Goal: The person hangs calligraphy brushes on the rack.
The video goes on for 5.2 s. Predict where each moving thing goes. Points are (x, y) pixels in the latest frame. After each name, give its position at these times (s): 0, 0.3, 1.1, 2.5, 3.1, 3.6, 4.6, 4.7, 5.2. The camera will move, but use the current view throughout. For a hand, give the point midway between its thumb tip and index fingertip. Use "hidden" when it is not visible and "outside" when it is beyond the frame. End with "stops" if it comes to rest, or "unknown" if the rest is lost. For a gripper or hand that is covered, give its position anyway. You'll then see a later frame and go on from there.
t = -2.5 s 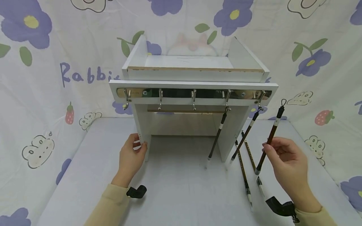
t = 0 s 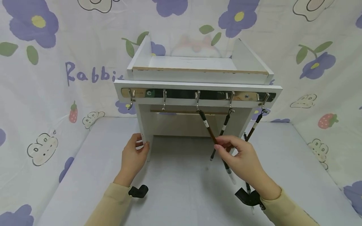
reddish-brown calligraphy brush: (216, 143) (216, 143) (218, 143) (211, 143) (200, 141) (192, 138) stops
right hand: (215, 142) (215, 142) (217, 143) (212, 143) (200, 143) (193, 139) (194, 139) (195, 138) (202, 140)

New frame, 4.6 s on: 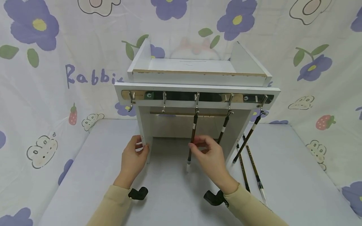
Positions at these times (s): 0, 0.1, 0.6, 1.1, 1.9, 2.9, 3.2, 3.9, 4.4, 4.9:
right hand: (194, 140) (195, 140) (202, 141) (226, 149) (249, 152) (248, 153) (248, 156) stops

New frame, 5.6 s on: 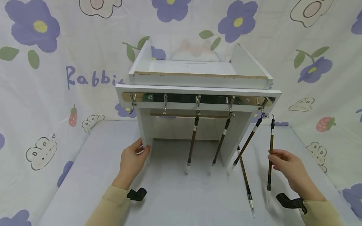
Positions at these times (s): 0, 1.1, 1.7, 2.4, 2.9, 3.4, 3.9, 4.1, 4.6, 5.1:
brown calligraphy brush with gold lettering: (271, 157) (274, 146) (278, 141) (266, 144) (240, 148) (230, 148) (217, 148) (213, 148) (196, 152) (188, 150)
right hand: (262, 149) (266, 143) (268, 142) (257, 146) (237, 150) (228, 150) (217, 149) (213, 149) (198, 152) (190, 150)

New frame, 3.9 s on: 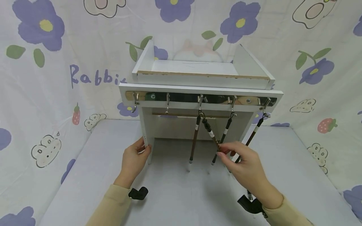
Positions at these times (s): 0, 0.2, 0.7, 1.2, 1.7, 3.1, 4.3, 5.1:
brown calligraphy brush with gold lettering: (218, 148) (215, 147) (198, 151) (189, 149) (189, 149) (189, 150) (168, 144) (168, 143)
right hand: (218, 149) (215, 148) (200, 151) (192, 149) (191, 150) (191, 151) (171, 145) (171, 144)

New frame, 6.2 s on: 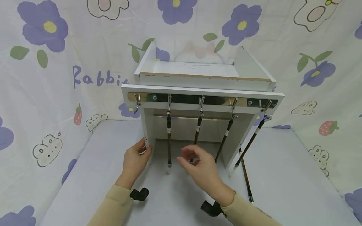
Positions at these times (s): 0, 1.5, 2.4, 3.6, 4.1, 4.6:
dark calligraphy brush with gold lettering: (245, 175) (245, 175) (246, 176) (249, 175) (258, 170) (263, 159)
right hand: (182, 151) (241, 162) (243, 165) (245, 164) (252, 157) (257, 149)

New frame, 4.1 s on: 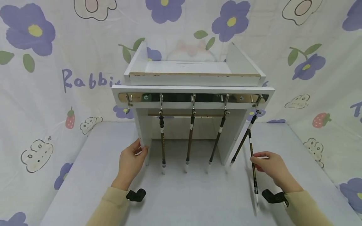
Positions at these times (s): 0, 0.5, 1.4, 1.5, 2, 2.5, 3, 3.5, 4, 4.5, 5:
dark calligraphy brush with gold lettering: (253, 165) (258, 154) (268, 138) (264, 139) (245, 144) (220, 152) (205, 154) (189, 152) (172, 149) (163, 146) (162, 145)
right hand: (248, 153) (252, 144) (260, 138) (257, 140) (241, 145) (220, 152) (207, 152) (192, 151) (176, 148) (168, 145) (167, 144)

